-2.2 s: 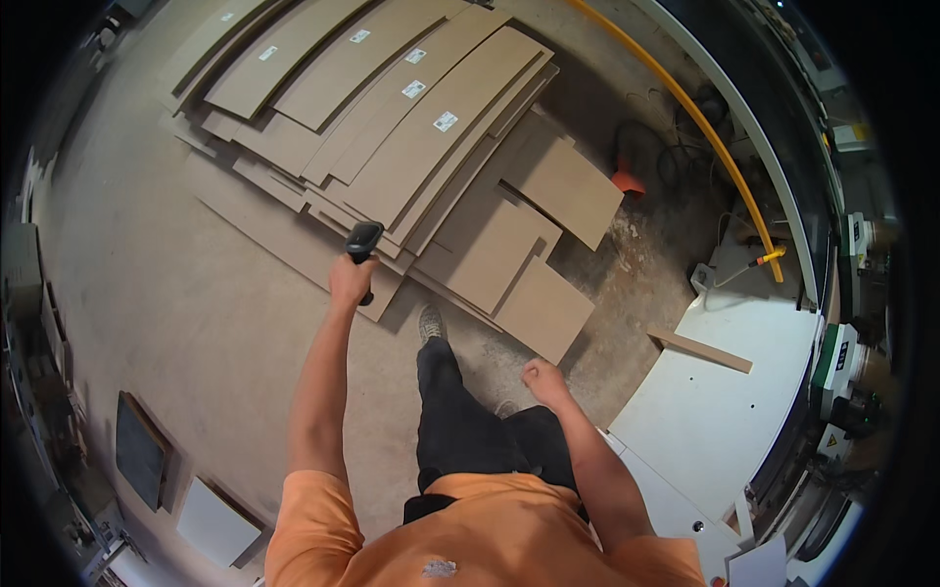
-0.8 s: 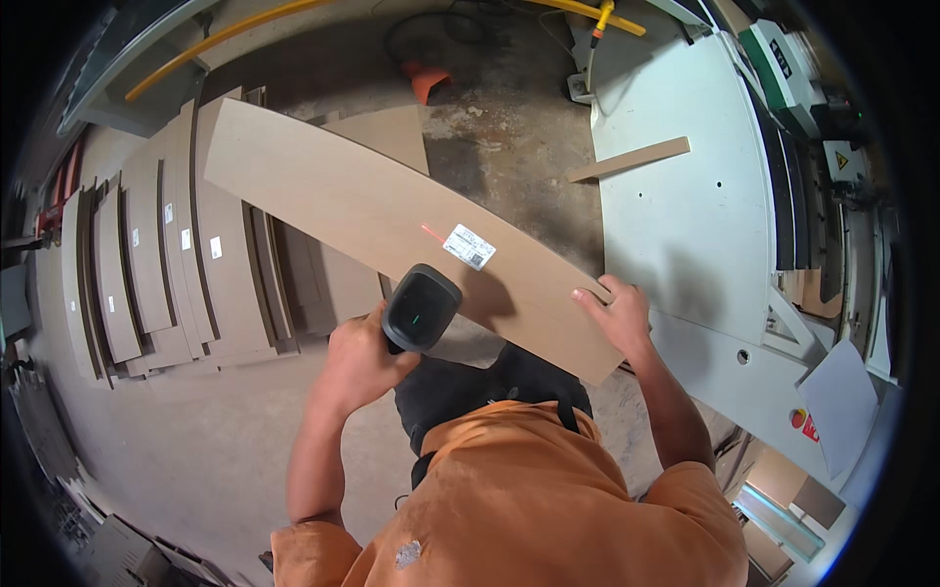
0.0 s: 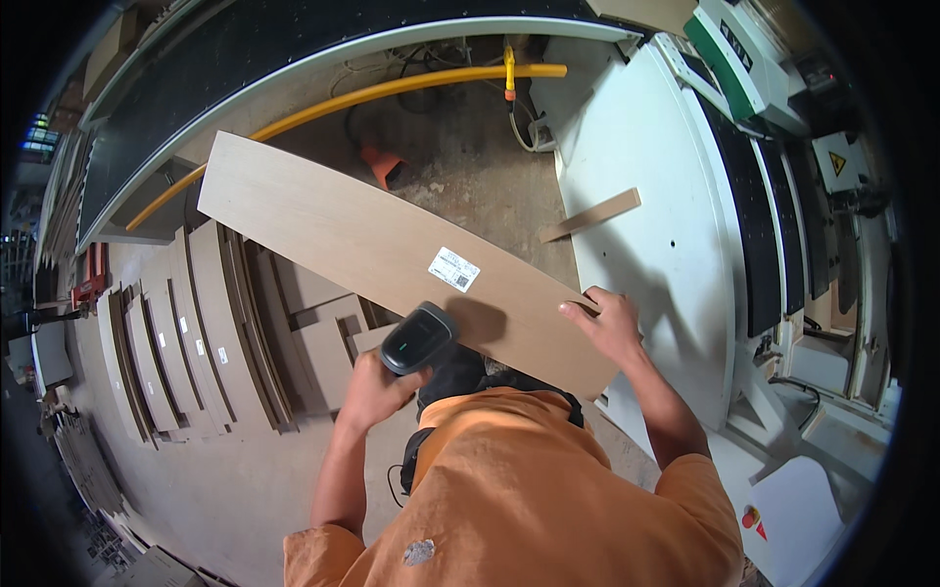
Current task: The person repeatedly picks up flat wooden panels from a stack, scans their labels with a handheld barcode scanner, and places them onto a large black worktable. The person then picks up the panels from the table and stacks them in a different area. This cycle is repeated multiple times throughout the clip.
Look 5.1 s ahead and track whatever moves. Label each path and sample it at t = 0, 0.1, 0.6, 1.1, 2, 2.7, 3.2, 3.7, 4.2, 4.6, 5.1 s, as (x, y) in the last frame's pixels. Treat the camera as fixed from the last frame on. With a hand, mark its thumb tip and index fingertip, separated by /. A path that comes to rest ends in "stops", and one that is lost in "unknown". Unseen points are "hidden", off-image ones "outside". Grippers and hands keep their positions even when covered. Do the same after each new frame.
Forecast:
black handheld barcode scanner: (417, 340) (421, 315) (381, 195) (299, 120) (230, 118) (227, 103) (227, 96) (231, 92) (211, 103) stops
long rectangular wooden panel: (408, 257) (385, 202) (317, 72) (260, 52) (197, 85) (178, 96) (174, 102) (174, 103) (165, 112) stops
yellow air blow gun: (510, 69) (510, 69) (510, 69) (514, 91) (412, 38) (377, 68) (389, 54) (394, 52) (408, 38) (382, 82) (371, 47)
left hand: (425, 372)/(418, 364) (433, 344)/(432, 330) (399, 200)/(406, 203) (308, 117)/(319, 125) (235, 113)/(245, 118) (231, 93)/(239, 97) (233, 89)/(240, 92) (238, 88)/(244, 90) (215, 97)/(224, 99) stops
right hand: (563, 306)/(591, 315) (553, 268)/(580, 281) (418, 139)/(425, 147) (510, 106)/(516, 114) (442, 62)/(435, 84) (396, 62)/(403, 92) (381, 43)/(408, 77) (388, 45)/(403, 79) (405, 35)/(406, 67) (368, 65)/(399, 108) (372, 28)/(375, 75)

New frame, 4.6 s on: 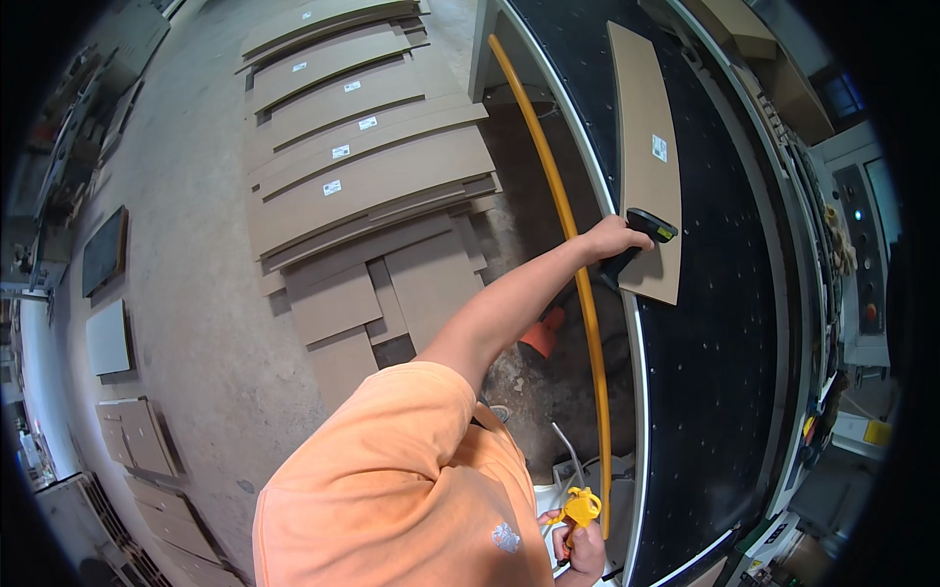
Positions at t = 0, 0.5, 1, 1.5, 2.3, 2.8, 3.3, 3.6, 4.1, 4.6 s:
black handheld barcode scanner: (643, 233) (636, 234) (615, 216) (602, 184) (612, 192) (591, 194) (605, 211) (606, 210) (602, 207) (587, 190)
yellow air blow gun: (582, 508) (631, 495) (636, 500) (604, 586) outside (644, 569) (649, 572) (652, 566) (647, 523) outside
left hand: (649, 247)/(643, 249) (645, 244)/(638, 249) (621, 225)/(610, 233) (607, 192)/(601, 199) (616, 206)/(618, 203) (599, 197)/(597, 202) (611, 217)/(605, 220) (611, 218)/(605, 220) (608, 215)/(601, 216) (595, 194)/(594, 199)
right hand: (589, 526)/(555, 514) (631, 516)/(594, 494) (599, 495)/(579, 484) (579, 565)/(573, 548) outside/(568, 581) (612, 553)/(601, 536) (617, 563)/(607, 548) (620, 556)/(608, 540) (600, 510)/(573, 503) outside/(576, 573)

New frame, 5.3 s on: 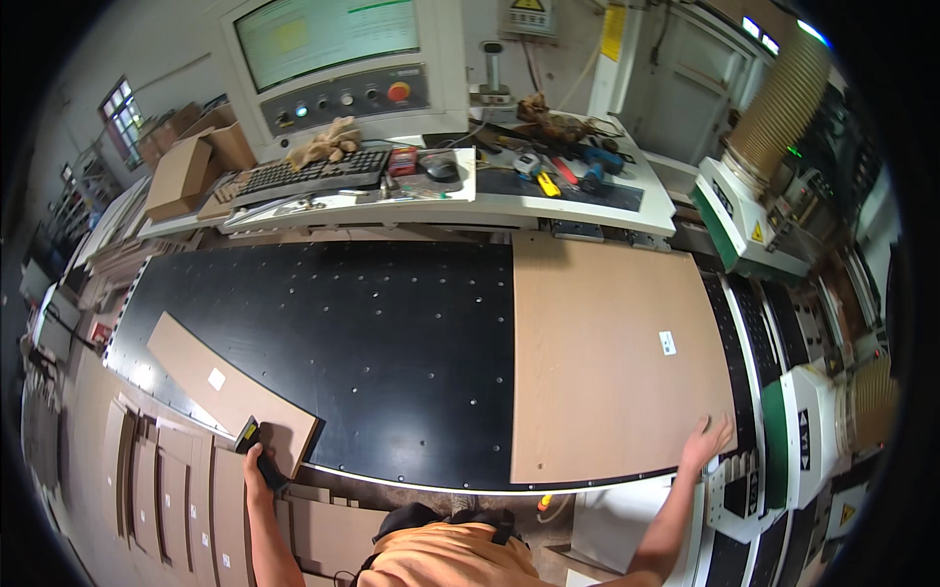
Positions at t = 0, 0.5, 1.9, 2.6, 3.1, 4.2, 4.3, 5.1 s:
black handheld barcode scanner: (253, 443) (251, 445) (314, 410) (217, 406) (224, 412) (298, 529) (303, 533) outside
long rectangular wooden panel: (228, 390) (228, 389) (336, 368) (532, 296) (565, 265) (563, 262) (581, 260) (581, 260)
large square wooden panel: (614, 364) (552, 356) (281, 417) (232, 374) (244, 370) (268, 382) (266, 395) outside
left hand: (255, 445)/(263, 448) (255, 446)/(267, 452) (328, 418)/(330, 411) (218, 405)/(228, 412) (225, 411)/(236, 419) (302, 531)/(313, 532) (310, 536)/(313, 533) outside
right hand: (710, 420)/(723, 415) (666, 418)/(691, 410) (499, 392)/(497, 389) (667, 329)/(672, 337) (542, 273)/(561, 274) (555, 283)/(563, 285) (502, 299)/(512, 290) (399, 523)/(425, 520)

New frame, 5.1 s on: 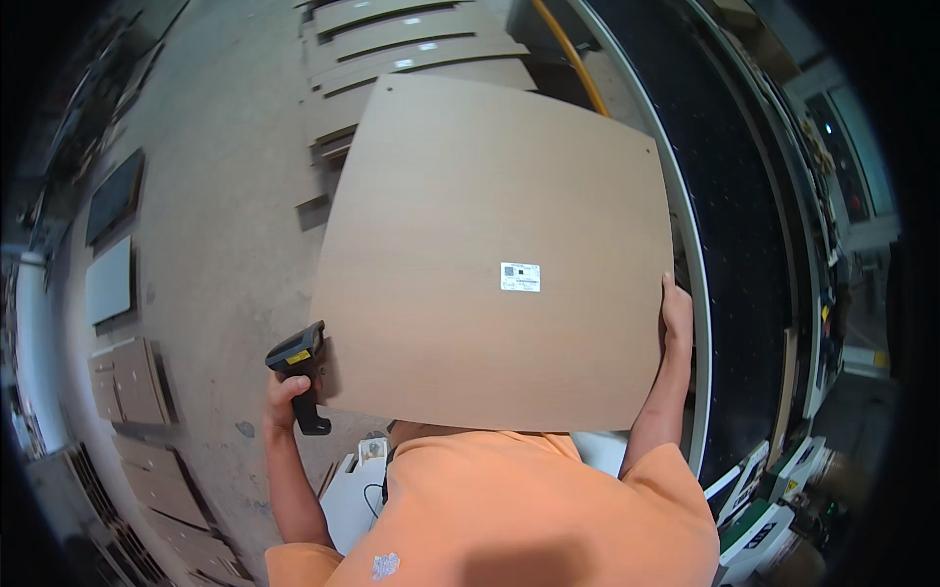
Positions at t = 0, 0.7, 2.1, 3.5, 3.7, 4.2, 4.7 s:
black handheld barcode scanner: (298, 362) (193, 513) outside outside outside outside outside
large square wooden panel: (496, 261) (223, 412) outside outside outside outside outside
left hand: (306, 379)/(313, 346) (193, 514)/(202, 507) outside outside outside outside outside
right hand: (663, 275)/(653, 294) (290, 298)/(315, 283) (211, 585)/(212, 576) outside outside outside outside

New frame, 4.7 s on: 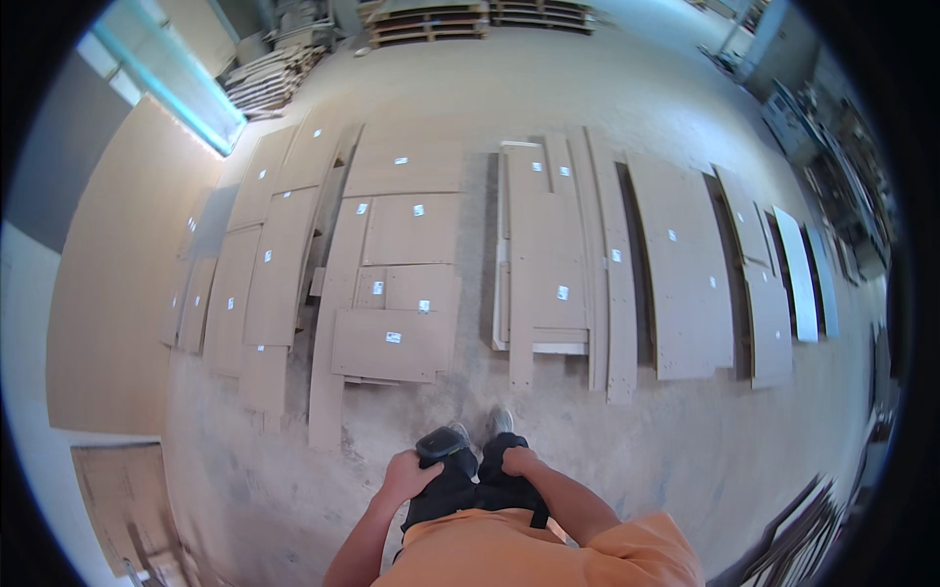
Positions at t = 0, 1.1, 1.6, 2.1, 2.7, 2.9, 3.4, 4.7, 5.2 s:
black handheld barcode scanner: (441, 445) (733, 571) (766, 564) (797, 552) (807, 548) (809, 534) (809, 528) (795, 542) (799, 561)
narrow wooden strip: hidden hidden (797, 564) (797, 564) (797, 564) (797, 564) (797, 564) (780, 569) (787, 583)
left hand: (444, 467)/(427, 465) (729, 576)/(726, 571) (764, 567)/(762, 565) (796, 555)/(794, 552) (807, 550)/(804, 548) (807, 538)/(806, 534) (807, 532)/(807, 527) (796, 543)/(796, 538) (803, 557)/(802, 556)
right hand: (504, 465)/(508, 465) (632, 573)/(630, 572) (667, 558)/(664, 556) (756, 564)/(753, 562) (740, 562)/(738, 561) (751, 562)/(750, 561) (799, 543)/(799, 547) (778, 559)/(772, 560) (779, 576)/(773, 585)

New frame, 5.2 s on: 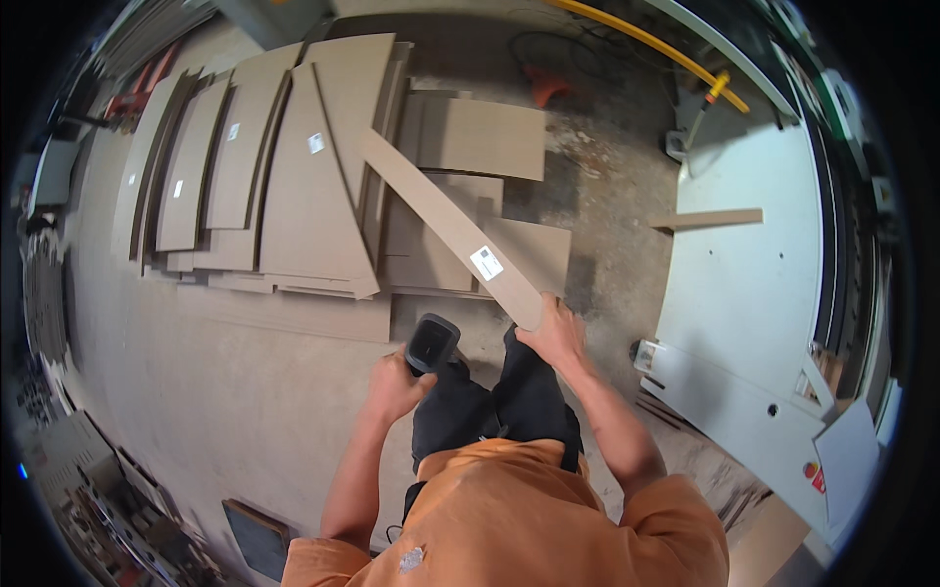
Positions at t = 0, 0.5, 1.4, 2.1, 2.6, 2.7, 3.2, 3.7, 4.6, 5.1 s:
black handheld barcode scanner: (430, 345) (692, 297) (714, 148) (618, 9) outside outside outside stops
yellow air blow gun: (717, 87) (717, 87) (717, 87) (700, 98) (800, 149) (787, 127) (720, 33) stops
narrow wooden strip: (455, 230) (706, 207) (694, 57) outside outside stops
left hand: (430, 373)/(417, 360) (687, 336)/(681, 298) (723, 169)/(714, 163) (629, 11)/(624, 21) outside outside outside stops
right hand: (527, 328)/(547, 300) (718, 314)/(737, 277) (729, 167)/(734, 144) (685, 109)/(688, 117) (791, 149)/(787, 146) (782, 134)/(774, 132) (727, 55)/(706, 60) (740, 56)/(737, 61) stops

